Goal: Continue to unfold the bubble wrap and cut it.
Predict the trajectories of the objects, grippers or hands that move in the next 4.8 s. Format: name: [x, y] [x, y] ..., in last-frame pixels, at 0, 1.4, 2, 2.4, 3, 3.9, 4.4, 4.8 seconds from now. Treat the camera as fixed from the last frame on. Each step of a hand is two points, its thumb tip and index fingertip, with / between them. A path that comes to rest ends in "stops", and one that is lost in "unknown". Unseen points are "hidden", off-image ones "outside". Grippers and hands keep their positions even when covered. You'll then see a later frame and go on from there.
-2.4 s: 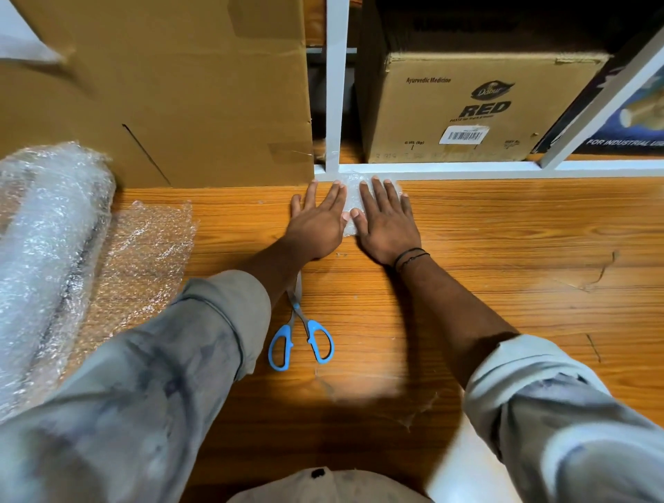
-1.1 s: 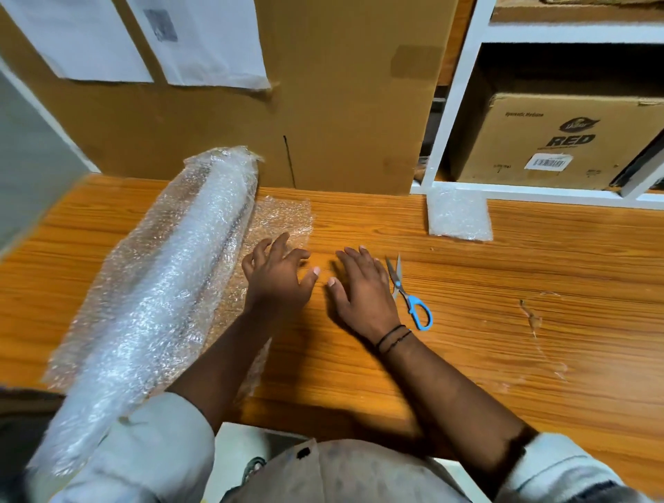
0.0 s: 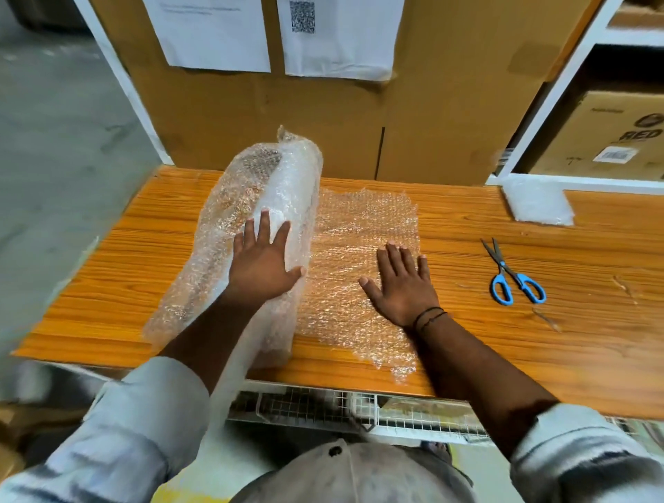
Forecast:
bubble wrap roll: [268, 239] [265, 252] [268, 258] stops
blue-handled scissors: [507, 274] [507, 274] [505, 270] [499, 275] [474, 300] [422, 404] [409, 389] [402, 376]
left hand: [305, 264]/[284, 217] [345, 282]/[332, 248] [365, 302]/[355, 268] [368, 301]/[357, 269] [384, 333]/[380, 320] [386, 335]/[381, 328] [386, 337]/[381, 330] [384, 332]/[381, 324]
right hand: [364, 277]/[382, 248] [368, 289]/[386, 259] [489, 288]/[511, 283] [504, 296]/[512, 294] [480, 307]/[479, 303] [415, 397]/[404, 414] [397, 384]/[390, 398] [385, 365]/[388, 394]

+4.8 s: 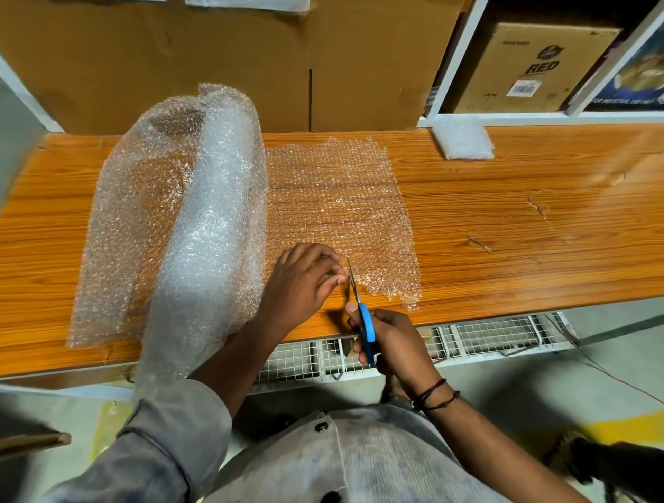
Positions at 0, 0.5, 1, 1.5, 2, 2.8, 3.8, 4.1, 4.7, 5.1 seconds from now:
blue-handled scissors: [362, 314] [357, 303] [358, 302] [354, 291] [352, 281] [353, 266] [352, 249] [352, 243] [354, 237] [358, 236]
left hand: [340, 278]/[336, 272] [338, 277]/[336, 270] [338, 276]/[335, 269] [334, 274]/[335, 269] [325, 281]/[337, 272] [332, 276]/[333, 266] [339, 275]/[336, 273] [339, 274]/[337, 273] [340, 275]/[336, 274] [328, 249]/[327, 246]
right hand: [344, 305]/[351, 332] [343, 298]/[350, 320] [343, 297]/[351, 326] [340, 283]/[346, 308] [342, 278]/[347, 301] [342, 255]/[350, 289] [340, 242]/[351, 272] [339, 236]/[353, 264] [334, 230]/[354, 256] [340, 232]/[350, 256]

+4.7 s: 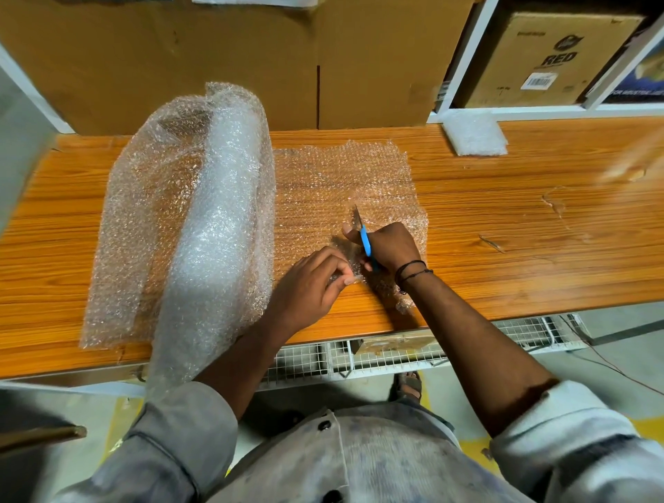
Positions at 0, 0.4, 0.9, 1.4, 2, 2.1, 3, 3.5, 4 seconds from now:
blue-handled scissors: [364, 238] [368, 238] [370, 245] [371, 242] [366, 217] [364, 219] [364, 200] [365, 191] [371, 191]
left hand: [350, 276]/[345, 275] [337, 249]/[336, 247] [355, 216]/[352, 208] [350, 213]/[347, 210] [346, 210]/[347, 206] [345, 211]/[347, 207] [343, 211]/[343, 204] [345, 206]/[345, 206] [342, 199]/[339, 198]
right hand: [343, 230]/[364, 256] [349, 232]/[360, 257] [357, 240]/[363, 264] [361, 237]/[356, 259] [357, 214]/[353, 233] [359, 224]/[356, 239] [364, 205]/[362, 215] [368, 196]/[370, 205] [362, 187]/[362, 208]

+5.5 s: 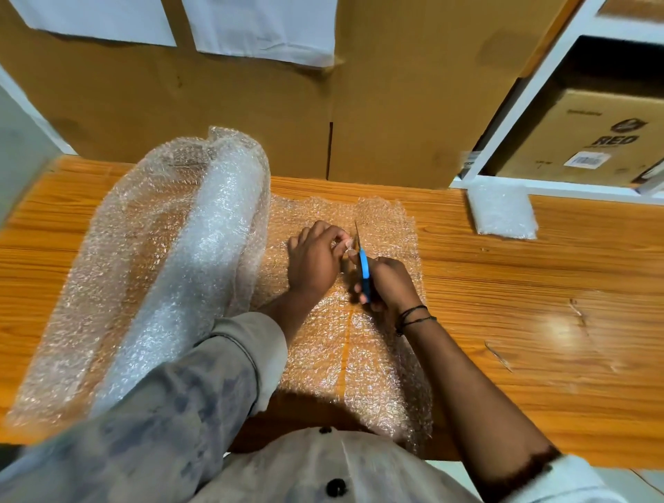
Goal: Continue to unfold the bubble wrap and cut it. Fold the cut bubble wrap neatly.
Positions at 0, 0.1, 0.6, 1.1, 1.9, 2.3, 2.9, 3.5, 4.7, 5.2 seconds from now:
blue-handled scissors: [363, 261] [359, 258] [356, 242] [363, 230] [363, 209] [375, 226] [474, 295] [519, 312] stops
cut strip of bubble wrap: [387, 322] [387, 322] [387, 322] [387, 322] [387, 322] [387, 322] [387, 322] [399, 285] [409, 268] [400, 267]
left hand: [341, 243]/[342, 238] [341, 243]/[343, 238] [338, 246]/[342, 237] [338, 243]/[340, 234] [345, 241]/[343, 240] [345, 242]/[344, 236] [374, 269]/[370, 256] [377, 272]/[379, 266] [364, 297]/[373, 288] [371, 302]/[355, 259]
right hand: [350, 253]/[352, 275] [352, 251]/[355, 272] [352, 243]/[355, 261] [356, 234]/[354, 251] [357, 215]/[361, 225] [371, 236]/[378, 236] [457, 291]/[464, 294] [397, 321]/[394, 303] [427, 303]/[422, 301] [421, 288]/[439, 266]

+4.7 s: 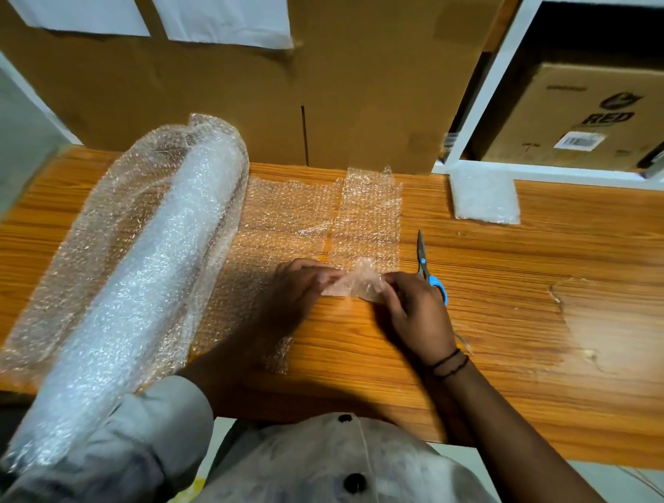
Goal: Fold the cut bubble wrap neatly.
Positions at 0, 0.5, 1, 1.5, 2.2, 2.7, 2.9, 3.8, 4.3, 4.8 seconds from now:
cut strip of bubble wrap: [363, 244] [357, 244] [356, 242] [358, 243] [361, 243] [368, 238] [367, 237] [372, 245] [372, 246] [378, 222]
left hand: [321, 273]/[335, 266] [331, 280]/[317, 237] [323, 284]/[329, 262] [324, 284]/[332, 274] [333, 282]/[324, 248] [337, 258]/[326, 223] [335, 250]/[331, 221] [351, 277]/[352, 250] [340, 250]/[343, 246] [349, 233]/[343, 207]
right hand: [385, 281]/[382, 280] [380, 266]/[401, 245] [376, 287]/[383, 260] [363, 303]/[368, 274] [392, 274]/[392, 274] [404, 233]/[407, 231] [404, 225]/[411, 219] [378, 286]/[380, 265] [396, 271]/[391, 254] [401, 221]/[411, 238]

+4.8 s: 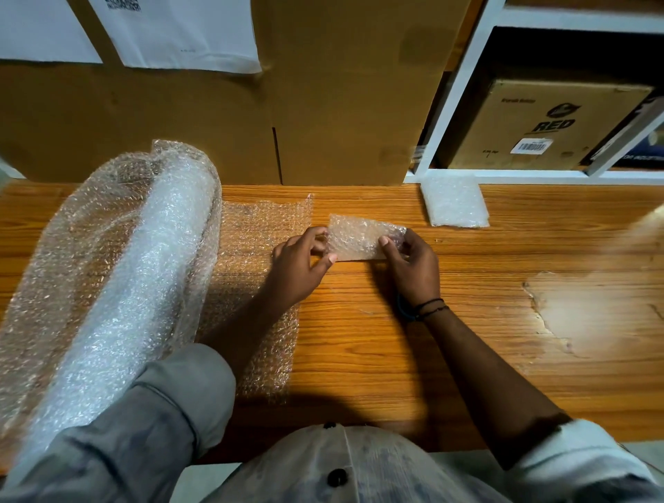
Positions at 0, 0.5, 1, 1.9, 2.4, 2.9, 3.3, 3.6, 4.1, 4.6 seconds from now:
cut strip of bubble wrap: [362, 239] [351, 236] [357, 232] [347, 236] [348, 240] [377, 244] [421, 224] [460, 198] [461, 196] [450, 199]
left hand: [334, 252]/[325, 226] [335, 245]/[319, 213] [339, 253]/[334, 220] [333, 253]/[332, 236] [333, 244]/[330, 208] [361, 255]/[341, 201] [409, 218]/[375, 176] [439, 203]/[424, 157] [445, 196]/[445, 177] [439, 202]/[440, 180]
right hand: [384, 236]/[395, 252] [380, 226]/[391, 211] [365, 262]/[369, 252] [356, 260]/[362, 262] [366, 247]/[374, 229] [399, 242]/[419, 215] [450, 224]/[471, 204] [486, 196]/[500, 178] [485, 193]/[490, 180] [460, 198]/[461, 179]

